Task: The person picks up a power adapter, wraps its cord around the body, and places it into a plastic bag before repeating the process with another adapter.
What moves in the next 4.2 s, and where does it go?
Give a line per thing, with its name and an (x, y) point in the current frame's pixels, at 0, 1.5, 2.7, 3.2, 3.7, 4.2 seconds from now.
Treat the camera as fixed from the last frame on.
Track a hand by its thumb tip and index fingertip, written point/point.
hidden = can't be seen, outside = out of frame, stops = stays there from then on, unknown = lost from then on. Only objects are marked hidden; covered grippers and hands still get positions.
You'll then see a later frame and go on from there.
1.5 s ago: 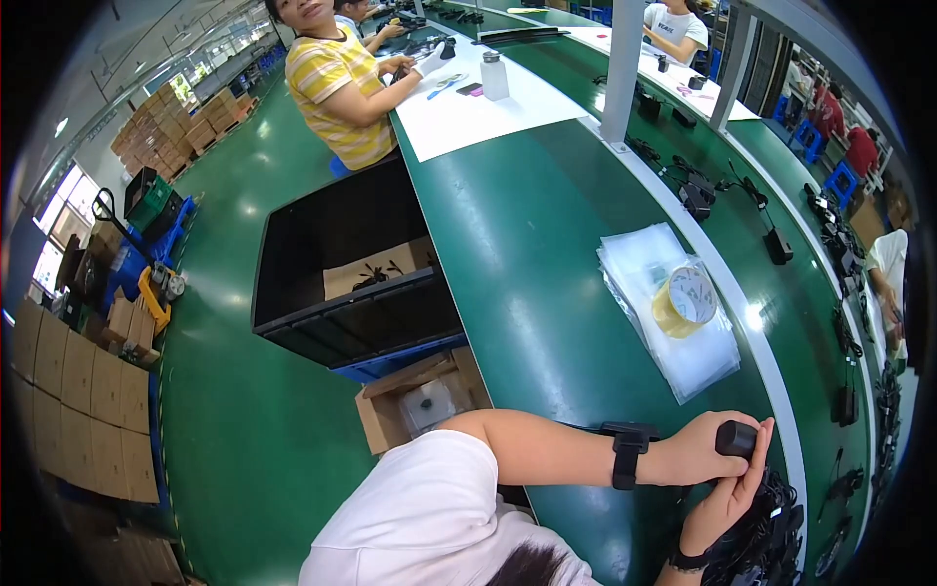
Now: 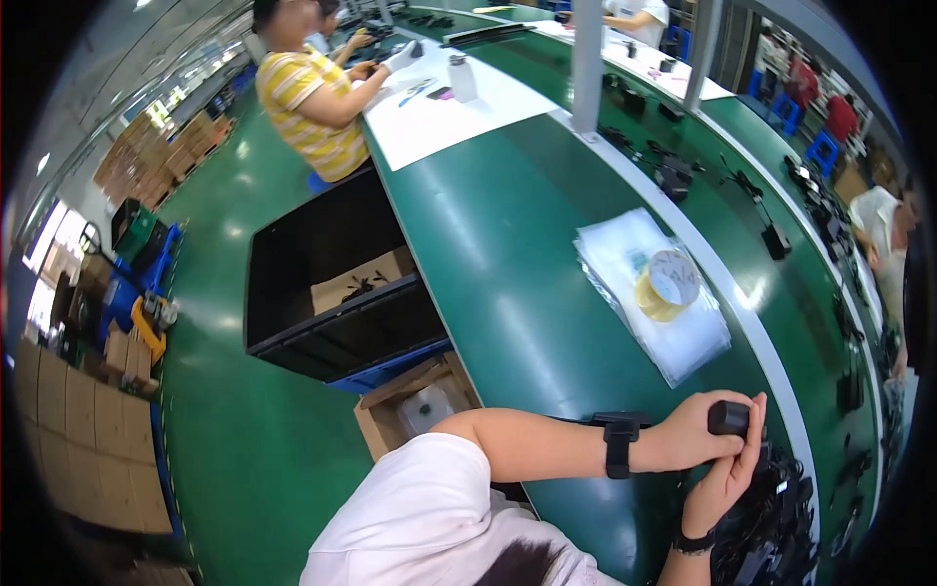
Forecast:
black power adapter with cord: (728, 419) (692, 378) (735, 415) (734, 404) (746, 403) (762, 403)
roll of clear yellowish tape: (666, 286) (666, 286) (666, 286) (666, 286) (666, 286) (682, 273)
left hand: (737, 444)/(753, 406) (667, 340)/(665, 321) (744, 441)/(756, 398) (747, 431)/(759, 388) (742, 400)/(754, 363) (687, 346)/(689, 324)
right hand: (739, 441)/(757, 404) (752, 386)/(737, 378) (757, 435)/(743, 417) (717, 434)/(749, 399) (738, 415)/(749, 389) (756, 411)/(765, 401)

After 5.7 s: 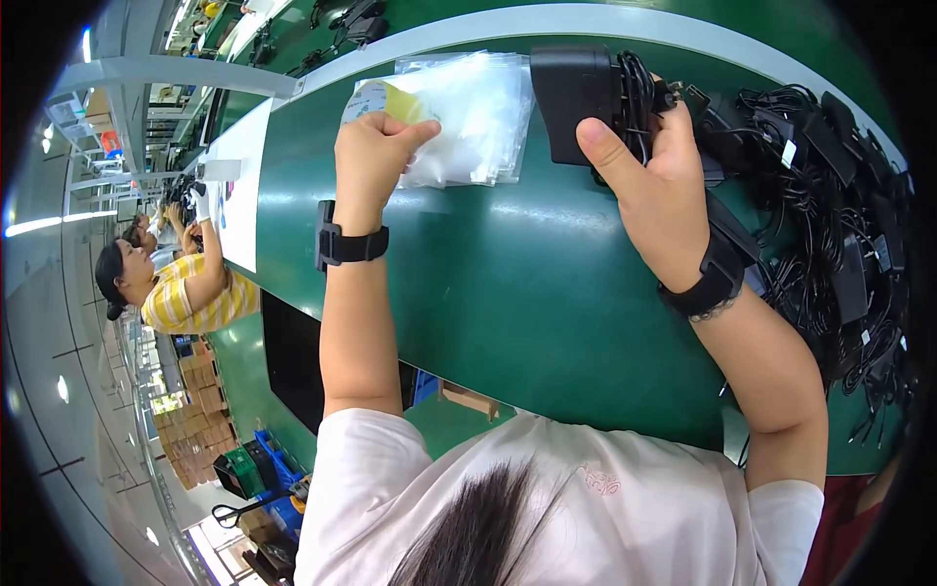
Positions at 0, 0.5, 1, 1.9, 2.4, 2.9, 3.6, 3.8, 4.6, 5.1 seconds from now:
black power adapter with cord: (586, 105) (594, 89) (625, 108) (600, 201) (559, 241) (547, 173) (589, 123) (562, 112) (516, 166) (479, 162)
clear plastic bag: (461, 125) (514, 164) (526, 176) (531, 175) (472, 187) (467, 73) (515, 75) (498, 85) (485, 149) (447, 171)
left hand: (430, 128)/(409, 146) (545, 190)/(498, 206) (546, 193)/(516, 202) (514, 164)/(525, 166) (532, 212)/(532, 209) (539, 233)/(527, 220) (549, 224)/(542, 206) (553, 236)/(546, 227) (566, 232)/(534, 187) (499, 199)/(478, 189)
right hand: (585, 126)/(607, 85) (630, 69)/(579, 78) (633, 105)/(627, 72) (596, 236)/(613, 140) (581, 244)/(559, 191) (557, 210)/(559, 171) (614, 132)/(601, 141) (589, 141)/(577, 112) (570, 181)/(514, 84) (537, 207)/(489, 151)

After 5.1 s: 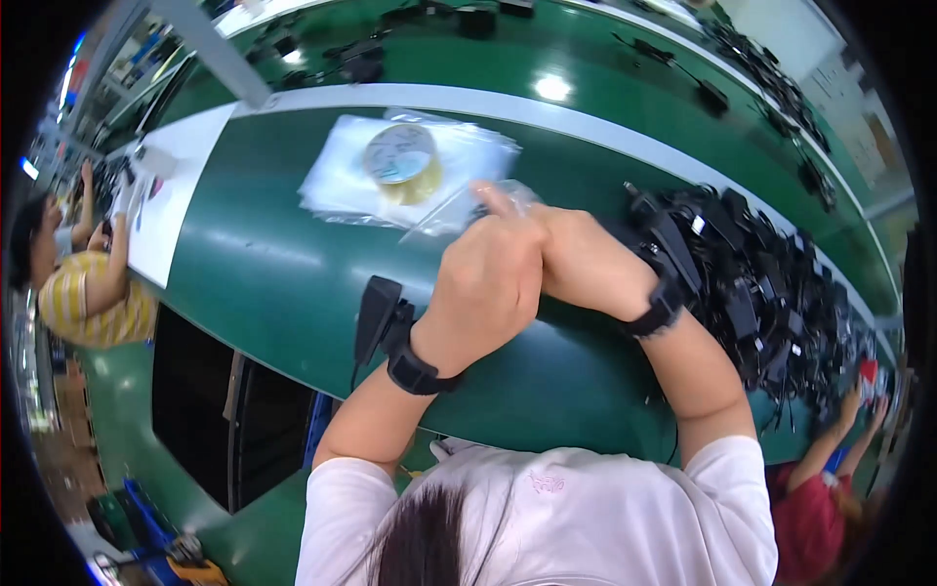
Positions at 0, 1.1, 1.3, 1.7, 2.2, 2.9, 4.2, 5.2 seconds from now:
black power adapter with cord: (505, 209) (534, 211) (534, 226) (522, 225) (488, 205) (502, 215) (544, 247) (545, 262)
clear plastic bag: (476, 209) (544, 214) (548, 226) (538, 231) (499, 200) (553, 194) (560, 213) (549, 239)
left hand: (528, 238)/(531, 224) (531, 219)/(560, 208) (548, 235)/(555, 209) (540, 242)/(542, 209) (458, 196)/(471, 174) (493, 216)/(512, 190) (526, 231)/(525, 231) (505, 219)/(529, 235)
right hand: (525, 257)/(499, 206) (551, 236)/(557, 188) (562, 230)/(562, 190) (548, 241)/(541, 200) (558, 250)/(552, 216) (652, 208)/(662, 201) (573, 217)/(555, 215) (577, 226)/(569, 228)

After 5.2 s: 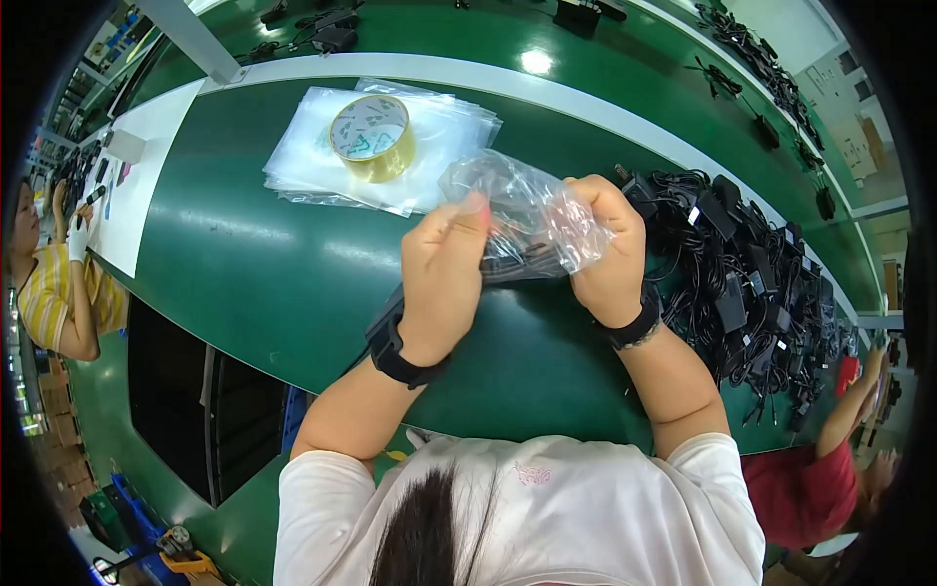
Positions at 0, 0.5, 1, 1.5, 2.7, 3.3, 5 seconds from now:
black power adapter with cord: (520, 246) (514, 240) (554, 303) (692, 71) (779, 152) stops
clear plastic bag: (524, 220) (520, 212) (556, 295) (692, 70) (779, 152) stops
black power adapter with cord: hidden hidden hidden outside (282, 12) outside hidden
left hand: (473, 198)/(501, 215) (469, 206)/(471, 189) (488, 210)/(491, 222) (465, 191)/(462, 194) (462, 209)/(448, 206) (476, 201)/(463, 204) (463, 211)/(451, 216)
right hand: (556, 206)/(547, 208) (545, 198)/(514, 191) (568, 257)/(530, 213) (676, 80)/(680, 77) outside/(352, 1) outside outside

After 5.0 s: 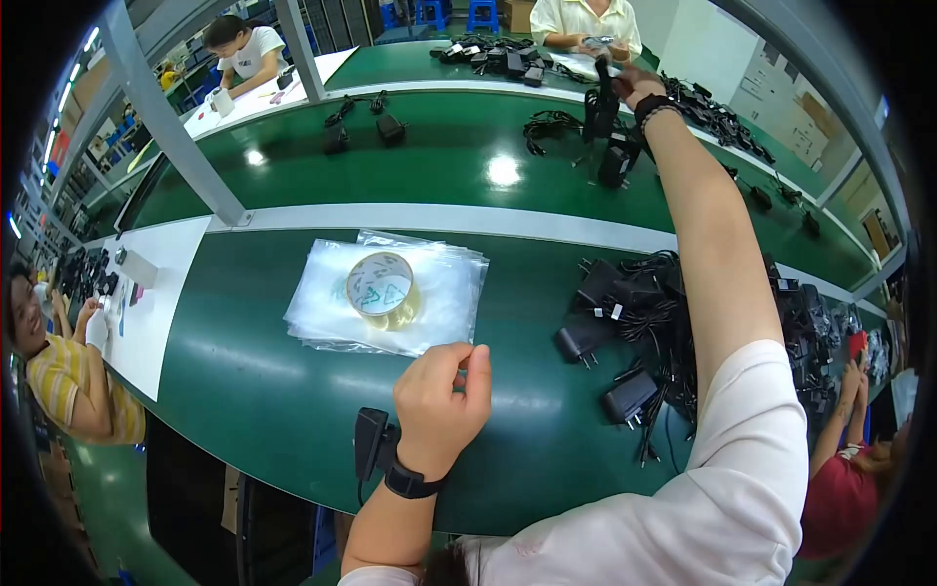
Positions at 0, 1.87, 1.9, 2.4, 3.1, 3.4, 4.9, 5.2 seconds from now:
black power adapter with cord: (602, 111) (466, 253) (466, 251) (572, 278) (534, 264) (518, 262) (417, 293) (489, 326)
left hand: (453, 354)/(445, 360) (345, 213)/(399, 185) (337, 214)/(392, 182) (616, 271)/(573, 231) (580, 259)/(527, 219) (574, 265)/(517, 221) (508, 265)/(402, 227) (545, 297)/(505, 264)
right hand: (570, 83)/(569, 75) (658, 379)/(585, 253) (669, 370)/(598, 249) (628, 231)/(605, 207) (585, 254)/(566, 197) (570, 260)/(552, 205) (547, 231)/(499, 239) (546, 248)/(505, 259)

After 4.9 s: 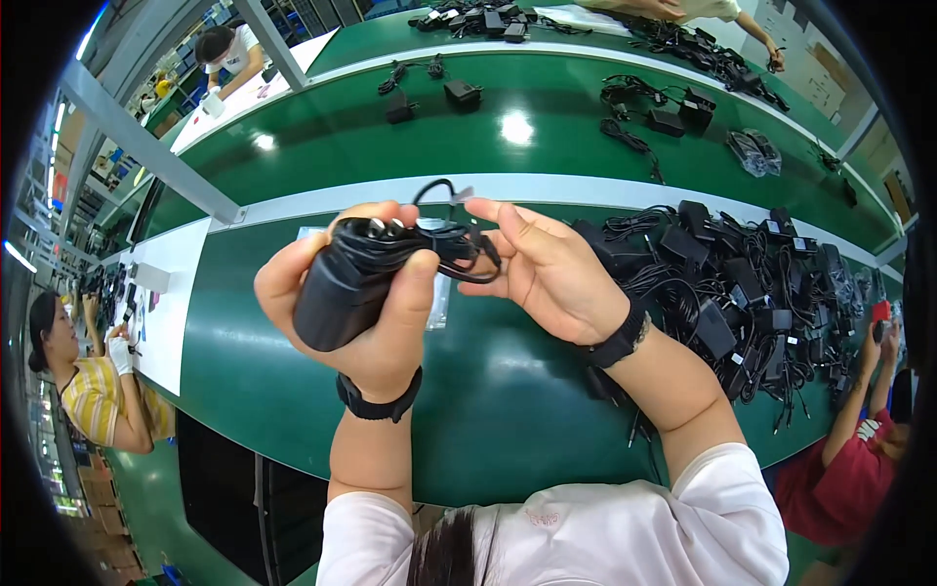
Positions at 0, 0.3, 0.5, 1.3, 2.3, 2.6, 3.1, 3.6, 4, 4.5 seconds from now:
black power adapter with cord: (351, 286) (425, 318) (413, 289) (392, 242) (630, 104) (644, 101) (651, 108) (664, 113) (569, 153) (521, 219)
clear plastic bag: hidden hidden hidden hidden (400, 265) (400, 265) (407, 264) (408, 270) (417, 273) (467, 293)
roll of clear yellowish tape: (441, 271) (441, 271) (441, 271) (441, 271) (441, 271) (329, 266) stops
left hand: (430, 255)/(304, 233) (489, 284)/(396, 266) (489, 270)/(390, 236) (446, 237)/(391, 184) (422, 276)/(398, 267) (351, 277)/(343, 280) (407, 285)/(384, 275) (394, 278)/(374, 285) (438, 271)/(398, 297) (501, 312)/(458, 325)
right hand: (513, 200)/(465, 210) (506, 221)/(460, 236) (518, 211)/(482, 212) (499, 240)/(451, 209) (671, 125)/(651, 123) (686, 142)/(664, 129) (691, 141)/(669, 126) (699, 140)/(675, 125) (604, 162)/(568, 165) (547, 221)/(528, 224)

